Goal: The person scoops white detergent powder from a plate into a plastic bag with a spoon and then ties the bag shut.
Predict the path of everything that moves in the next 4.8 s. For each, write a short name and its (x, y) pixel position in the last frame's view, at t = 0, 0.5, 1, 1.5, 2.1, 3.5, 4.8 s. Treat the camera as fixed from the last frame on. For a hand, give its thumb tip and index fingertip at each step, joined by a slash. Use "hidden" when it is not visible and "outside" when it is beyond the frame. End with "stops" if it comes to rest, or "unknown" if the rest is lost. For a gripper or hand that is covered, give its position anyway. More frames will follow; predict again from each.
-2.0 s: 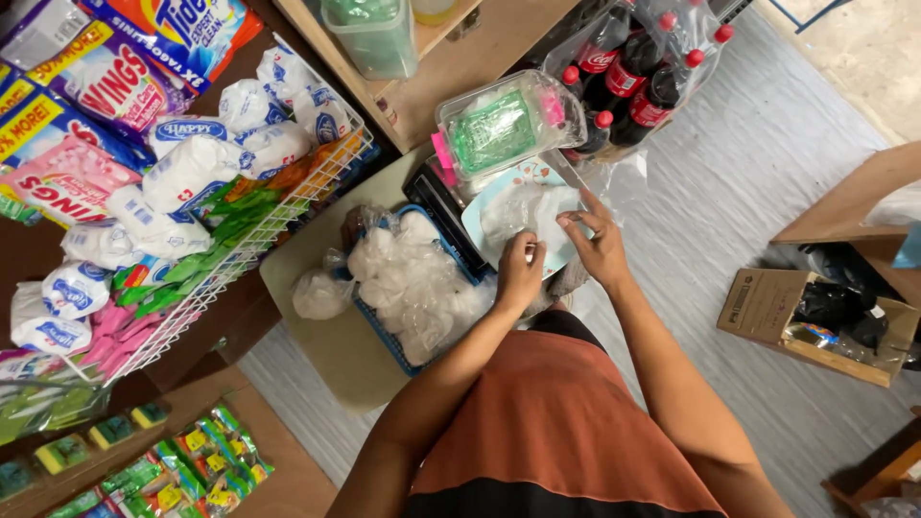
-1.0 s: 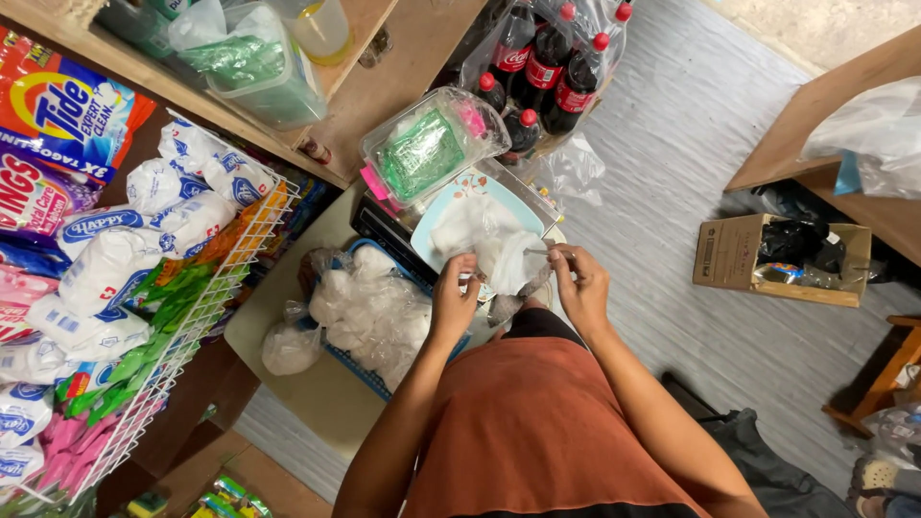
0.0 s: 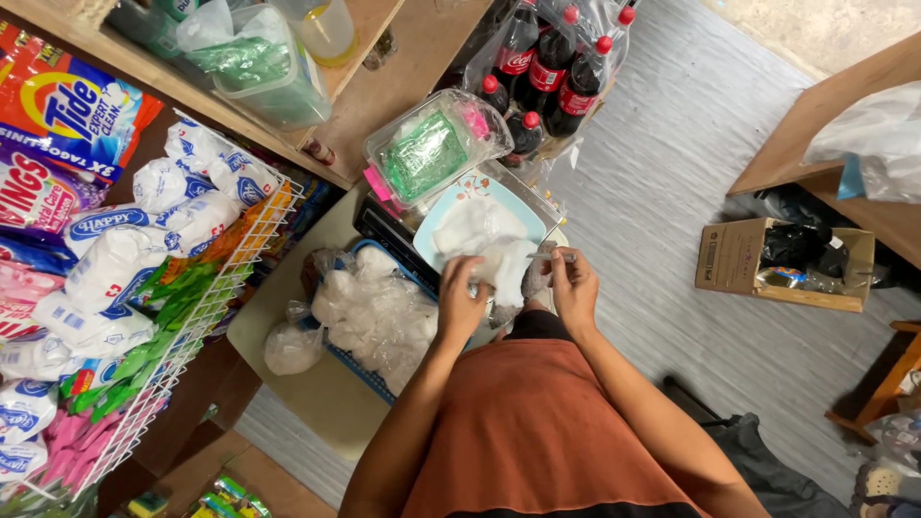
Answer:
metal spoon: (544, 256) (554, 252) (551, 251) (553, 247) (562, 228) (559, 228) (550, 249)
left hand: (484, 282)/(481, 259) (484, 270)/(478, 256) (480, 275)/(468, 255) (487, 267)/(472, 244) (477, 224)/(456, 226) (495, 250)/(464, 246) (484, 261)/(475, 250)
right hand: (555, 252)/(549, 255) (554, 248)/(548, 249) (564, 244)/(555, 247) (575, 241)/(567, 243) (596, 219)/(588, 222) (593, 223)/(585, 225) (551, 245)/(544, 248)

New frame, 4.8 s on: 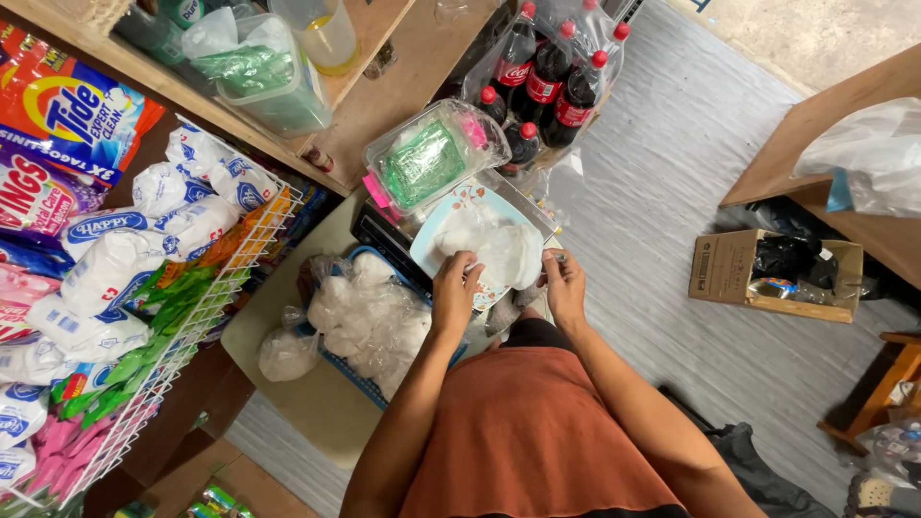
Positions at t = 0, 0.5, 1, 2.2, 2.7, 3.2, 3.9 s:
metal spoon: (547, 256) (543, 254) (544, 254) (520, 222) (547, 249) (519, 259) (546, 255)
left hand: (482, 267)/(473, 256) (469, 269)/(453, 258) (472, 282)/(473, 262) (463, 228)/(443, 228) (469, 267)/(466, 255) (463, 262)/(460, 252) (478, 274)/(472, 266)
right hand: (547, 252)/(540, 256) (560, 249)/(552, 252) (571, 247)/(563, 250) (540, 223)/(532, 221) (580, 239)/(572, 241) (532, 263)/(530, 261) (558, 250)/(551, 252)

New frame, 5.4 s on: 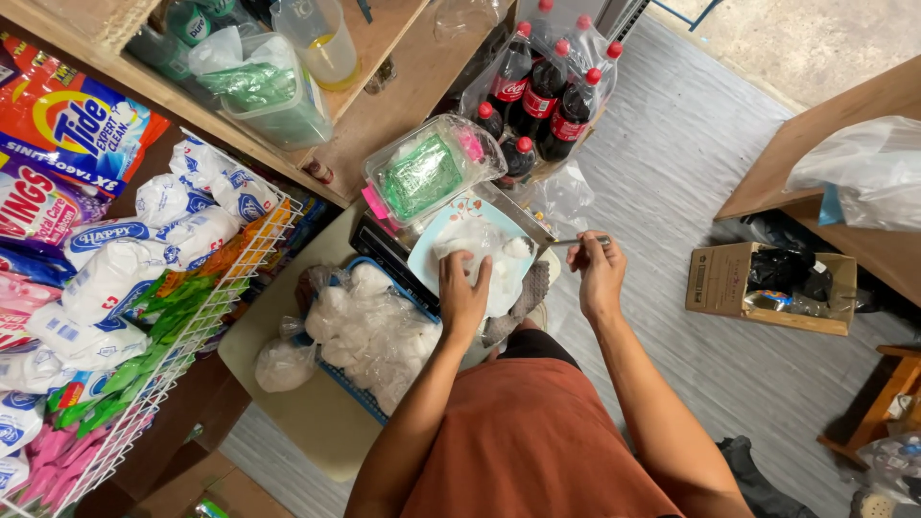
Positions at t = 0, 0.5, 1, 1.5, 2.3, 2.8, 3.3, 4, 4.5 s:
metal spoon: (557, 243) (492, 244) (522, 242) (523, 265) (538, 266) (534, 263) (572, 255) (519, 240) (555, 261)
small clear plastic bag: (468, 236) (478, 240) (469, 236) (484, 234) (484, 234) (484, 234) (484, 234) (496, 243) (490, 233)
left hand: (490, 261)/(470, 257) (471, 237)/(469, 238) (451, 237)/(440, 236) (473, 277)/(473, 272) (465, 270)/(464, 262) (496, 277)/(490, 246) (491, 257)/(470, 251) (476, 224)/(470, 223) (499, 262)/(480, 248)
right hand: (589, 234)/(579, 238) (511, 240)/(507, 241) (548, 248)/(542, 247) (544, 263)/(539, 263) (554, 260)/(545, 263) (561, 256)/(553, 258) (605, 251)/(596, 253) (526, 244)/(522, 239) (587, 254)/(580, 258)

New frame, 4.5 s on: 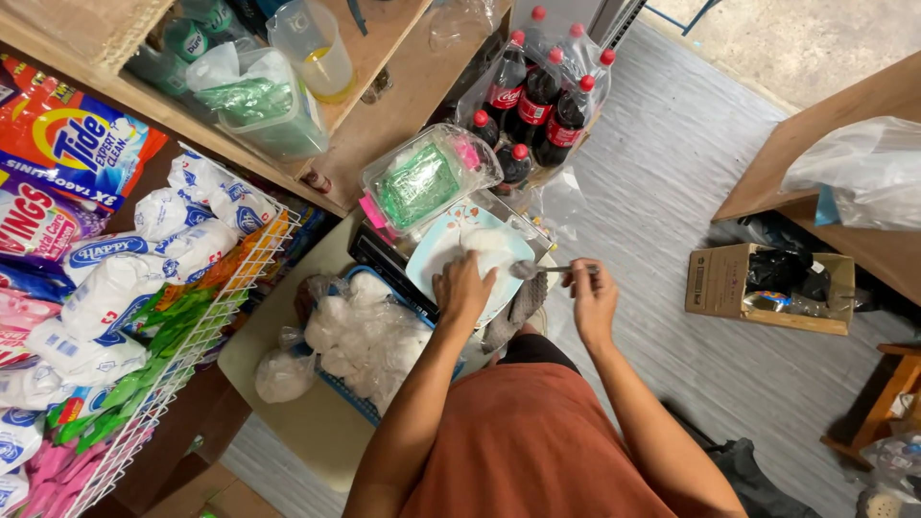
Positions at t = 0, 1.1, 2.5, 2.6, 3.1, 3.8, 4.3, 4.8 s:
metal spoon: (550, 269) (521, 274) (525, 274) (529, 272) (583, 234) (515, 252) (490, 283) hidden
small clear plastic bag: (485, 242) (485, 242) (485, 242) (485, 242) (486, 236) (489, 252) (459, 237) (451, 250)
open plastic bag of white powder: (486, 282) (471, 280) (458, 280) (456, 281) (453, 313) stops
left hand: (494, 271)/(475, 258) (464, 269)/(442, 253) (449, 284)/(425, 262) (445, 287)/(423, 257) (512, 221)/(496, 218) (480, 224)/(473, 220) (446, 217)/(447, 215) (410, 229)/(416, 223)
right hand: (581, 262)/(574, 265) (529, 276)/(523, 273) (553, 270)/(543, 270) (560, 268)/(551, 269) (623, 235)/(612, 233) (527, 258)/(523, 252) (521, 269)/(514, 270) (490, 234)/(458, 242)

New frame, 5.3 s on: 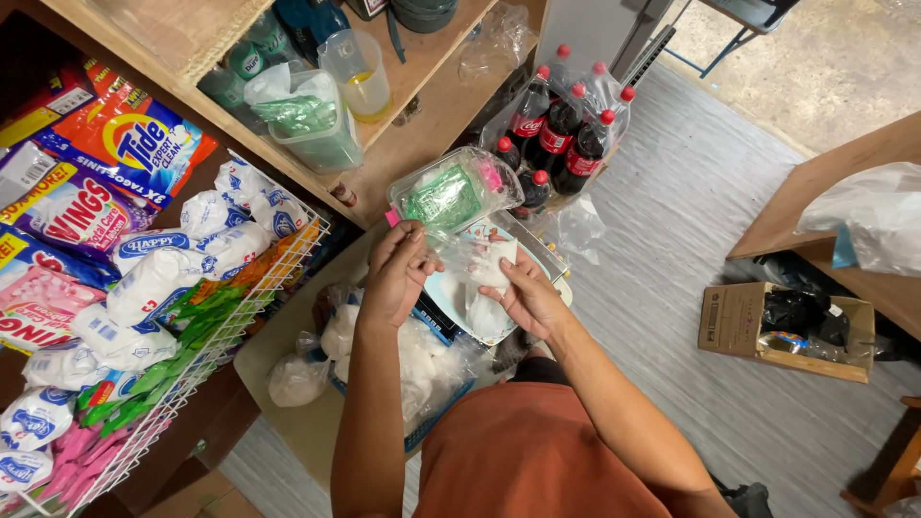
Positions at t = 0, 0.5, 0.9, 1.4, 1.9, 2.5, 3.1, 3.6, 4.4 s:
metal spoon: hidden hidden hidden hidden (521, 289) (519, 288) (523, 283) (528, 285) (546, 291)
small clear plastic bag: (482, 262) (478, 267) (479, 269) (502, 260) (498, 246) stops
open plastic bag of white powder: (485, 311) (485, 311) (485, 311) (485, 311) (479, 280) (500, 272) (494, 273) (501, 271) (518, 264)
left hand: (418, 233)/(425, 230) (451, 240)/(457, 239) (451, 243)/(454, 243) (484, 247)/(468, 236) (468, 294)/(465, 291) (489, 275)/(481, 259) (467, 292)/(466, 281) (467, 272)/(462, 262) (482, 273)/(484, 259)
right hand: (504, 260)/(491, 242) (513, 248)/(503, 231) (488, 245)/(487, 243) (540, 257)/(540, 251) (536, 292)/(538, 278) (530, 294)/(530, 288) (544, 287)/(539, 288) (546, 289)/(541, 288) (551, 288)/(546, 285)

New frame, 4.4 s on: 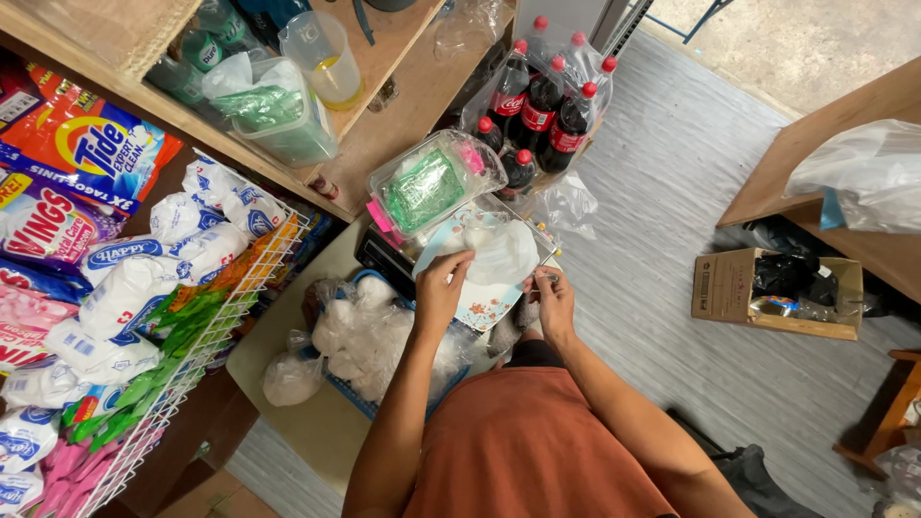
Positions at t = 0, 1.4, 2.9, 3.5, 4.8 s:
metal spoon: (535, 276) (528, 271) (548, 237) (533, 213) (525, 273)
open plastic bag of white powder: (499, 256) (469, 265) (452, 268) (470, 272) (470, 272)
left hand: (468, 263)/(468, 249) (432, 266)/(409, 249) (416, 261)/(422, 254) (475, 222)/(464, 239) (455, 236)/(453, 247)
right hand: (540, 272)/(535, 270) (548, 271)/(543, 270) (582, 234)/(576, 233) (566, 207)/(561, 204) (563, 270)/(557, 269)

